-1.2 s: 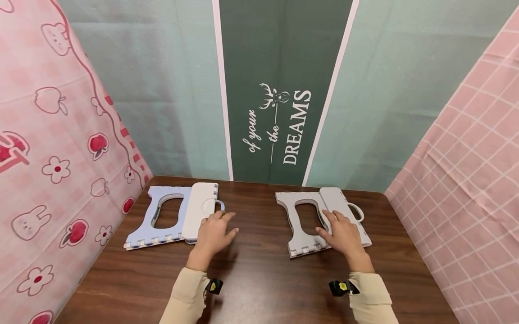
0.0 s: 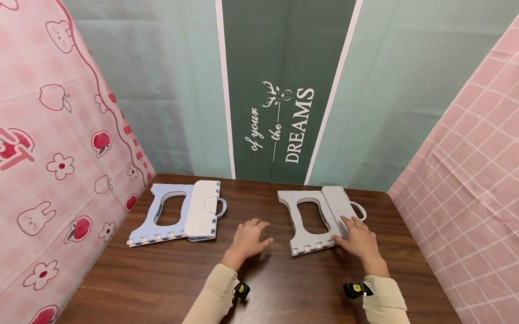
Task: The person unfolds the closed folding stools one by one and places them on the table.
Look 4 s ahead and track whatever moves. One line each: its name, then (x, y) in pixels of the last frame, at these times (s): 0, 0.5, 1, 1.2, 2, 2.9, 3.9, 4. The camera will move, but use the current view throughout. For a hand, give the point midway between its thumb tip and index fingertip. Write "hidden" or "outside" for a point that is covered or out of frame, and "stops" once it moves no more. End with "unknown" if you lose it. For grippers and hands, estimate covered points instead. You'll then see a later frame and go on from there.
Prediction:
left hand: (275, 234) (284, 235) (292, 238) (294, 239) (300, 241) (306, 242) (305, 250) (304, 250)
right hand: (345, 228) (347, 230) (351, 232) (353, 232) (357, 236) (360, 237) (364, 240) (364, 240)

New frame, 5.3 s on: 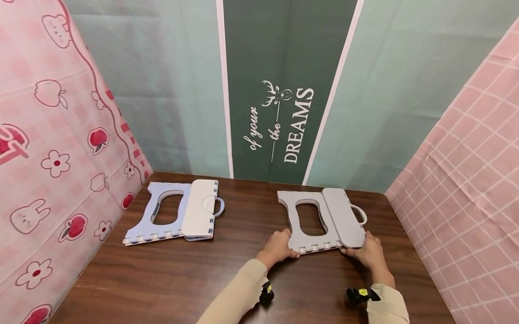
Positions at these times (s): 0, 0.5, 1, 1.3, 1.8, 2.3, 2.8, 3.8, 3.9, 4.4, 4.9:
gray folding stool: (324, 220) (325, 220) (328, 220) (329, 220) (331, 219) (332, 218) (333, 218) (333, 214) stops
right hand: (364, 244) (367, 245) (368, 247) (370, 247) (374, 246) (377, 245) (378, 244) (376, 236) (376, 234) (381, 232) (381, 228)

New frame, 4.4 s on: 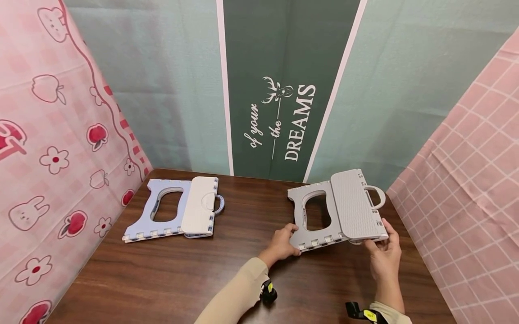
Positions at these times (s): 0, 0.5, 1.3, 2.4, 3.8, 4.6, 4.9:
gray folding stool: (336, 212) (336, 211) (336, 210) (334, 208) (328, 205) (326, 204) (323, 203)
right hand: (382, 232) (383, 227) (380, 225) (375, 222) (360, 213) (354, 211) (348, 208)

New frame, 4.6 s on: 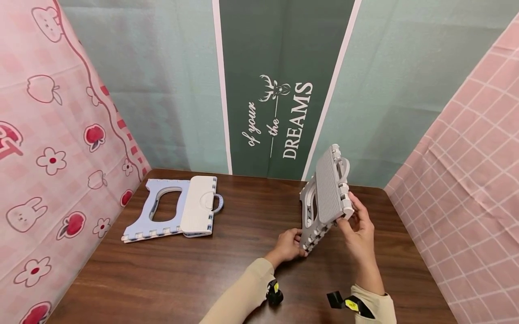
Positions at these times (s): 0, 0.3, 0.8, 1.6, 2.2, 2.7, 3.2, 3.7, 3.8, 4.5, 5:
left hand: (311, 247) (312, 246) (312, 245) (312, 238) stops
right hand: (352, 208) (346, 205) (341, 204) (339, 204) (339, 204) (337, 204) (340, 209) (336, 222) (335, 224) (331, 231) (326, 235)

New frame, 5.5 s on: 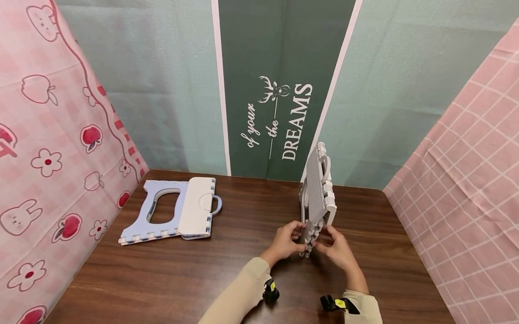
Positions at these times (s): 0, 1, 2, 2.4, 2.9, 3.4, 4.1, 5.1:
right hand: (322, 238) (320, 238) (324, 240) (327, 240) (332, 239) (335, 239) (338, 241) (341, 242)

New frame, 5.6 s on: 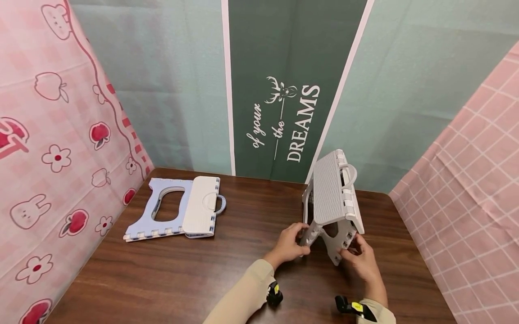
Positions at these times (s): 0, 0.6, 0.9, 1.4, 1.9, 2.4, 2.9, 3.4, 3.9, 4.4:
left hand: (315, 241) (315, 239) (315, 240) (315, 239) (315, 239) (314, 238) (315, 239) (317, 238) (316, 230) (325, 220)
right hand: (349, 246) (354, 246) (356, 246) (359, 246) (362, 246) (364, 247) (364, 246) (367, 243) (378, 240) (383, 231)

